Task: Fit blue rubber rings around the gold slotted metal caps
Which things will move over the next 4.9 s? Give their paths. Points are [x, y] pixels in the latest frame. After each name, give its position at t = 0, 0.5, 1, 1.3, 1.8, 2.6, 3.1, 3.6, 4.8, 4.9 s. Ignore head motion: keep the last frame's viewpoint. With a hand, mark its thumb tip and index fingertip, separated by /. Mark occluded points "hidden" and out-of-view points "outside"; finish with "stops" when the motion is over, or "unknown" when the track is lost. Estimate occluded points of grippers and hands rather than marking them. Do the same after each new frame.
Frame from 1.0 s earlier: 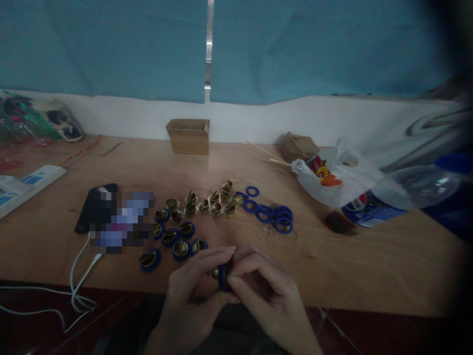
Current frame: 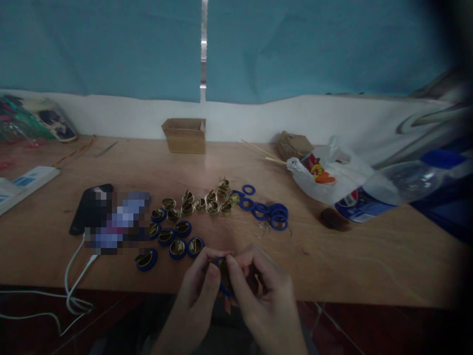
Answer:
gold slotted cap with blue ring: [224, 275] [227, 267] [224, 260] [225, 265] [220, 260] [222, 267] [212, 261] hidden hidden hidden
gold slotted metal cap: [225, 206] [225, 206] [225, 206] [225, 206] [225, 206] [225, 206] [225, 206] [225, 206] [236, 215] [238, 224]
blue rubber ring: [278, 222] [278, 222] [278, 222] [278, 222] [278, 222] [278, 222] [278, 222] [280, 222] [279, 232] [277, 234]
left hand: [219, 259]/[233, 263] [225, 270]/[225, 251] [226, 269]/[221, 251] [231, 282]/[222, 253] [227, 279]/[217, 251] [233, 290]/[219, 259] [206, 274]/[226, 262] [207, 245]/[216, 230] [240, 220]/[238, 215] [245, 229]/[241, 222]
right hand: [230, 258]/[236, 284] [240, 257]/[242, 273] [236, 283]/[231, 283] [244, 292]/[243, 281] [222, 304]/[220, 268] [231, 306]/[233, 276] [272, 252]/[269, 253] [282, 225]/[290, 219] [272, 241]/[276, 227] [269, 247]/[272, 225]

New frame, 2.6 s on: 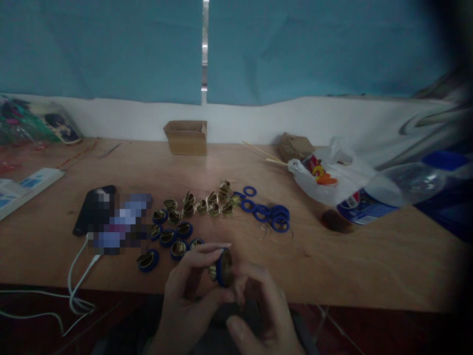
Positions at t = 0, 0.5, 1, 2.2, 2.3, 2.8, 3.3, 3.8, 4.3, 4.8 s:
gold slotted cap with blue ring: [223, 268] [214, 262] hidden hidden hidden hidden hidden hidden hidden hidden
gold slotted metal cap: [226, 207] [226, 207] [226, 207] [237, 216] [239, 225] [239, 251] [242, 251] [233, 248] [238, 254] [247, 256]
blue rubber ring: [279, 224] [279, 224] [282, 223] [281, 233] [278, 235] [249, 252] [243, 249] [235, 246] [241, 252] [251, 253]
left hand: [234, 291]/[220, 260] [207, 276]/[227, 263] [208, 247]/[217, 232] [241, 222]/[239, 216] [246, 230]/[242, 223] [238, 261]/[237, 236] [232, 259]/[234, 233] [220, 246]/[213, 230] [225, 250]/[224, 238] [245, 264]/[242, 245]
right hand: [232, 308]/[234, 277] [273, 254]/[270, 254] [284, 226]/[292, 221] [273, 242]/[277, 229] [270, 249]/[273, 226] [245, 265]/[238, 242] [243, 264]/[236, 238] [251, 255]/[248, 236] [249, 253]/[240, 242] [255, 255]/[246, 246]

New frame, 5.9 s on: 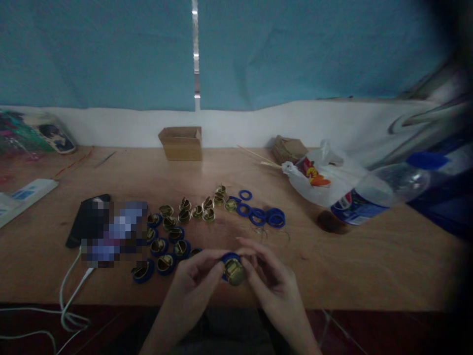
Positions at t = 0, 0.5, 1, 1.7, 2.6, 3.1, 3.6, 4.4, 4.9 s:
gold slotted metal cap: [234, 270] [233, 272] [221, 259] [231, 266] [228, 263] stops
blue rubber ring: [233, 266] [232, 264] [221, 259] [231, 267] [228, 264] stops
left hand: [226, 264]/[236, 255] [224, 259]/[234, 254] [228, 271]/[224, 249] [235, 277]/[236, 261] [232, 275]/[231, 256] stops
right hand: [244, 261]/[240, 244] [243, 266]/[240, 249] [269, 243]/[271, 237] [265, 232]/[265, 237] [262, 232]/[264, 236] [256, 235]/[264, 242] [254, 242]/[260, 245] [257, 247]/[264, 247] [254, 248]/[258, 241]

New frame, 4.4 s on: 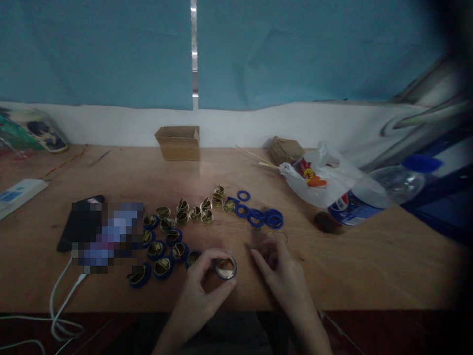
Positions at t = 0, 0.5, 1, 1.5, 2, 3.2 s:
gold slotted metal cap: [225, 266] [226, 267] [226, 267] [226, 267] [228, 267] [227, 280]
blue rubber ring: [225, 267] [226, 268] [226, 268] [226, 268] [228, 268] [228, 281]
thin wire spring clip: [259, 247] [259, 247] [254, 248] [254, 248] [253, 253] [235, 273]
right hand: [256, 249]/[262, 248] [253, 249]/[257, 242] [249, 248]/[260, 251] [251, 249]/[257, 250] [252, 252]/[260, 262] [238, 272]/[241, 280]

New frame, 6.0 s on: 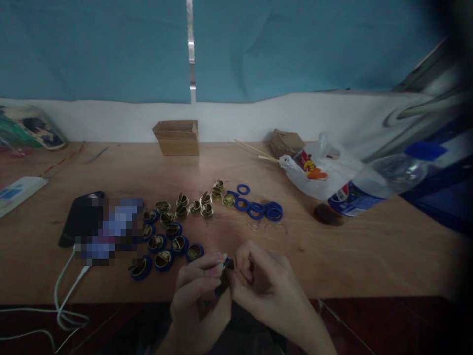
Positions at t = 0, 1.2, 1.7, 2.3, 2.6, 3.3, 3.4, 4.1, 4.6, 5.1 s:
gold slotted metal cap: [224, 275] [202, 235] stops
blue rubber ring: [225, 270] [203, 235] stops
gold slotted metal cap: [206, 211] [206, 211] [208, 208] [218, 206] [211, 213] [227, 253] stops
blue rubber ring: [273, 210] [273, 210] [274, 211] [282, 210] [271, 224] [226, 252] [226, 252] [227, 253] [223, 254] [227, 252]
left hand: [229, 281]/[217, 282] [201, 238]/[199, 235] [210, 210]/[206, 202] [221, 209]/[221, 202] [215, 218]/[214, 203] [223, 264]/[216, 228] [220, 260]/[213, 226] [217, 254]/[209, 230] [215, 254]/[208, 235] [216, 253]/[208, 235]
right hand: [234, 272]/[246, 281] [270, 237]/[273, 245] [272, 217]/[275, 207] [277, 211]/[281, 199] [263, 229]/[269, 209] [227, 265]/[223, 241] [228, 266]/[225, 241] [238, 261]/[237, 233] [234, 263]/[233, 241] [237, 264]/[237, 243]

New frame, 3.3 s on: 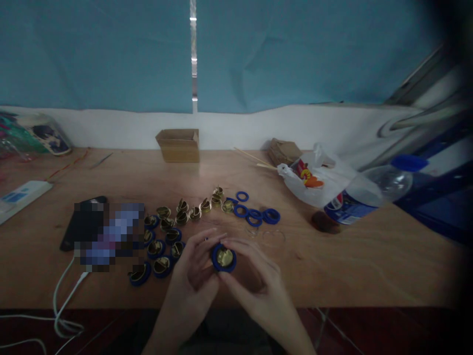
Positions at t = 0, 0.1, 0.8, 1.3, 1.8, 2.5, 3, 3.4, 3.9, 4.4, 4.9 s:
gold slotted metal cap: [225, 257] [224, 257] [225, 257] [220, 260] [224, 257] [218, 260] [229, 267] [220, 268] [223, 254] stops
left hand: [221, 270]/[215, 233] [218, 266]/[212, 232] [216, 260]/[208, 235] [214, 260]/[207, 240] [215, 259]/[207, 240] [213, 257]/[205, 239] [221, 259]/[214, 241] [217, 259]/[208, 241] [218, 258]/[216, 241] [223, 264]/[214, 241] [213, 251]/[221, 241]
right hand: [225, 271]/[222, 246] [226, 272]/[224, 247] [236, 267]/[236, 239] [232, 269]/[231, 247] [235, 270]/[235, 249] [233, 263]/[234, 238] [246, 267]/[245, 246] [237, 264]/[237, 248] [239, 249]/[242, 236] [238, 250]/[233, 243] [239, 259]/[230, 256]

